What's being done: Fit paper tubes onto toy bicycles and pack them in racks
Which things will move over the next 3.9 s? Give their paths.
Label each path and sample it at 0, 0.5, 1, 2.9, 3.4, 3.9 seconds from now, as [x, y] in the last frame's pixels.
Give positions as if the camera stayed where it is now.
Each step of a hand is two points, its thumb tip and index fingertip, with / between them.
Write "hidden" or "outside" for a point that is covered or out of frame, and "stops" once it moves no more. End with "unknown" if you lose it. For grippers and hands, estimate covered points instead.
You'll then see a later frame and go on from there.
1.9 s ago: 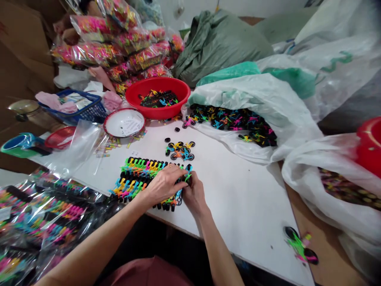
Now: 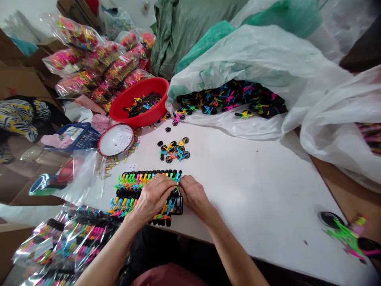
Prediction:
green and pink toy bicycle: [350, 238] [350, 238] [325, 206] hidden hidden hidden
clear plastic bag: hidden hidden hidden [57, 188] [66, 177] outside
left hand: [174, 187]/[179, 184] [175, 190]/[180, 188] [173, 181]/[176, 180] [175, 239]/[178, 232] [75, 169]/[70, 168] outside/[16, 157]
right hand: [178, 185]/[178, 187] [233, 196]/[225, 185] [308, 212]/[306, 207] unknown

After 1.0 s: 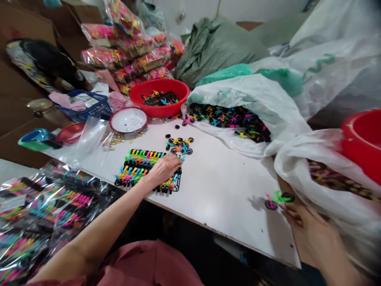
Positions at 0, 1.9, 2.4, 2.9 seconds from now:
clear plastic bag: hidden [76, 143] [83, 136] [26, 118]
left hand: [182, 164]/[183, 164] [171, 210]/[175, 205] [88, 133]/[83, 130] [39, 90]/[52, 103]

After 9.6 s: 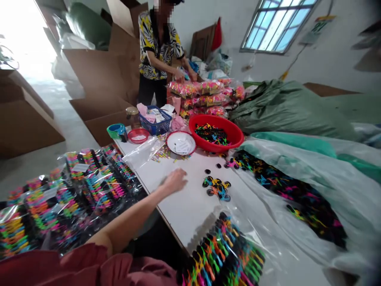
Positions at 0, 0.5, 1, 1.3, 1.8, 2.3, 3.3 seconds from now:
black rack of colorful toy bicycles: hidden hidden [220, 267] outside [220, 283] outside [224, 285]
clear plastic bag: hidden hidden [226, 256] [231, 278] [226, 272] [232, 284] [228, 274]
white printed paper label: hidden [173, 177] [202, 185] [209, 211] [223, 265] outside [224, 267]
left hand: [189, 185]/[189, 180] [185, 169]/[184, 166] [203, 178]/[204, 179] [234, 267]/[239, 272] [216, 225]/[213, 224] [201, 284]/[190, 276] [205, 264]/[205, 264]

